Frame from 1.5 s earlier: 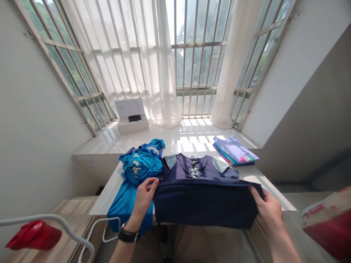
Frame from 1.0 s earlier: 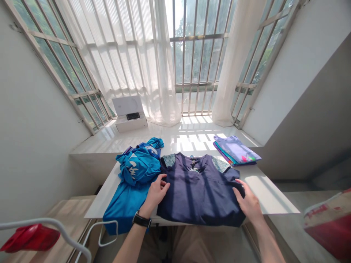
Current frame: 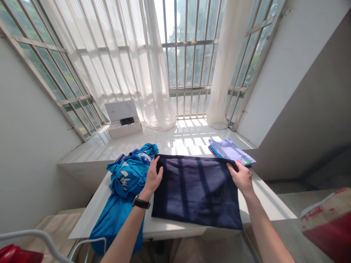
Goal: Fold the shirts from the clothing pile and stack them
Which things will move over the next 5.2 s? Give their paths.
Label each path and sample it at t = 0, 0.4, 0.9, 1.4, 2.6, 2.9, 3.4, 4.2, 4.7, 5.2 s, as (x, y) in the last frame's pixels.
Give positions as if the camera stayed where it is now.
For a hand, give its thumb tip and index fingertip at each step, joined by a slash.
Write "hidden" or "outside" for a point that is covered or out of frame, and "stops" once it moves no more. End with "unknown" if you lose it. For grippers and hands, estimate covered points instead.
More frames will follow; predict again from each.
navy shirt with patterned shoulders: (196, 190) (193, 186) (193, 176) (192, 175) (196, 177) (195, 176) (191, 179) stops
left hand: (161, 167)/(160, 156) (175, 189)/(176, 178) (178, 180)/(181, 172) (178, 179)/(179, 179) (178, 180)/(178, 179) (178, 180)/(180, 176) (177, 182)/(179, 180) (163, 199)/(164, 190) (156, 200)/(162, 194) (156, 198)/(162, 196)
right hand: (226, 163)/(227, 164) (213, 188)/(213, 182) (209, 180)/(209, 176) (211, 187)/(211, 186) (219, 185)/(226, 185) (220, 187)/(226, 186) (222, 191)/(226, 190) (225, 193)/(227, 194) (224, 194)/(226, 194) (224, 200)/(225, 196)

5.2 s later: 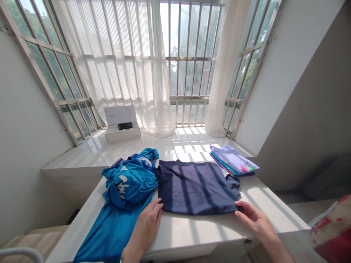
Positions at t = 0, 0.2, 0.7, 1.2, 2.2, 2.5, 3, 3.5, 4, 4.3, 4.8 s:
navy shirt with patterned shoulders: (196, 188) (197, 189) (205, 206) (218, 228) (193, 193) (189, 189) (188, 183) (190, 188) (188, 190) (191, 191) (191, 192)
left hand: (160, 209)/(166, 206) (159, 208)/(165, 208) (160, 215)/(162, 216) (145, 174)/(146, 171) (184, 199)/(178, 199) (187, 192)/(186, 191) (186, 191)/(185, 178) (188, 209)/(186, 204) (199, 220)/(194, 213) (203, 245)/(198, 221) (199, 236)/(203, 202)
right hand: (237, 209)/(236, 205) (237, 216)/(235, 208) (264, 241)/(263, 236) (289, 182)/(285, 175) (199, 183)/(203, 178) (189, 169)/(188, 163) (198, 211)/(195, 198) (214, 232)/(209, 231) (215, 248)/(212, 241) (221, 237)/(215, 239) (212, 197)/(211, 199)

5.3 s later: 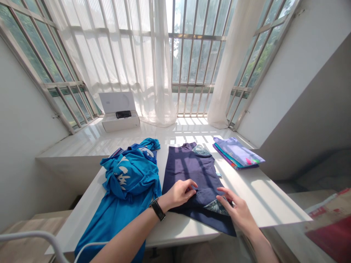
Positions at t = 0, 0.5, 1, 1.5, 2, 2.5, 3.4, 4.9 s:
navy shirt with patterned shoulders: (194, 184) (195, 183) (194, 183) (196, 183) (198, 183) (198, 185) (201, 184) (200, 183)
left hand: (195, 192)/(197, 189) (200, 201)/(201, 194) (199, 205)/(197, 195) (198, 199)/(196, 189) (192, 189)/(192, 187) (195, 197)/(191, 182) (194, 199)/(183, 176) (182, 235)/(192, 210)
right hand: (218, 195)/(217, 191) (224, 204)/(220, 206) (221, 203)/(220, 200) (220, 200)/(219, 195) (214, 224)/(210, 218) (222, 205)/(222, 205) (212, 196)/(215, 186) (220, 217)/(218, 205)

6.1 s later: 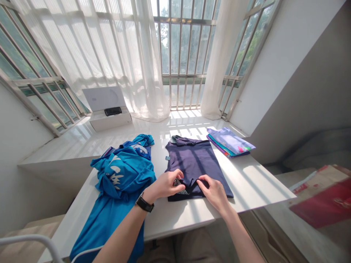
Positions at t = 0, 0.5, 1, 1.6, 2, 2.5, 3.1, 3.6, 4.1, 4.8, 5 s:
navy shirt with patterned shoulders: (196, 167) (196, 166) (196, 167) (194, 167) (194, 165) (192, 163) (192, 166) (192, 176) (197, 183) (199, 173) (198, 173)
left hand: (184, 187)/(184, 180) (182, 176)/(179, 182) (181, 180)/(184, 178) (186, 205)/(184, 190) (183, 190)/(184, 189) (181, 179)/(182, 180) (170, 192)/(175, 190) (170, 192)/(173, 192) (176, 170)/(176, 171) (178, 155)/(176, 159) (175, 154)/(172, 160)
right hand: (199, 180)/(198, 181) (199, 181)/(199, 180) (201, 182)/(199, 179) (203, 181)/(202, 180) (200, 185)/(198, 185) (204, 189)/(200, 182) (219, 189)/(216, 187) (229, 189)/(225, 189) (222, 174)/(221, 177) (222, 162)/(220, 163) (217, 160)/(218, 164)

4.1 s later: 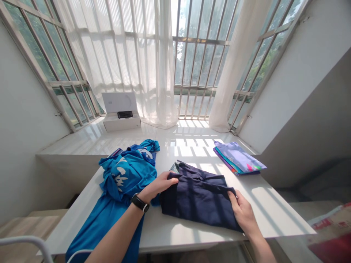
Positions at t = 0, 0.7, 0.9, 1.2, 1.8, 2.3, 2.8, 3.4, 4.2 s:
navy shirt with patterned shoulders: (200, 197) (203, 186) (201, 186) (201, 186) (201, 185) (192, 180) (193, 179) (191, 181) (189, 174)
left hand: (179, 180)/(180, 181) (183, 165)/(180, 168) (180, 163)/(175, 168) (179, 166)/(176, 162) (186, 177)/(189, 170) (186, 182)/(180, 176) (190, 190)/(186, 169) (189, 181)/(184, 176) (181, 171)/(176, 163)
right hand: (228, 191)/(226, 195) (228, 178)/(225, 179) (223, 176)/(224, 180) (223, 178)/(223, 180) (223, 178)/(224, 177) (198, 174)/(198, 173) (189, 177)/(188, 168) (195, 179)/(194, 171) (194, 171)/(201, 164)

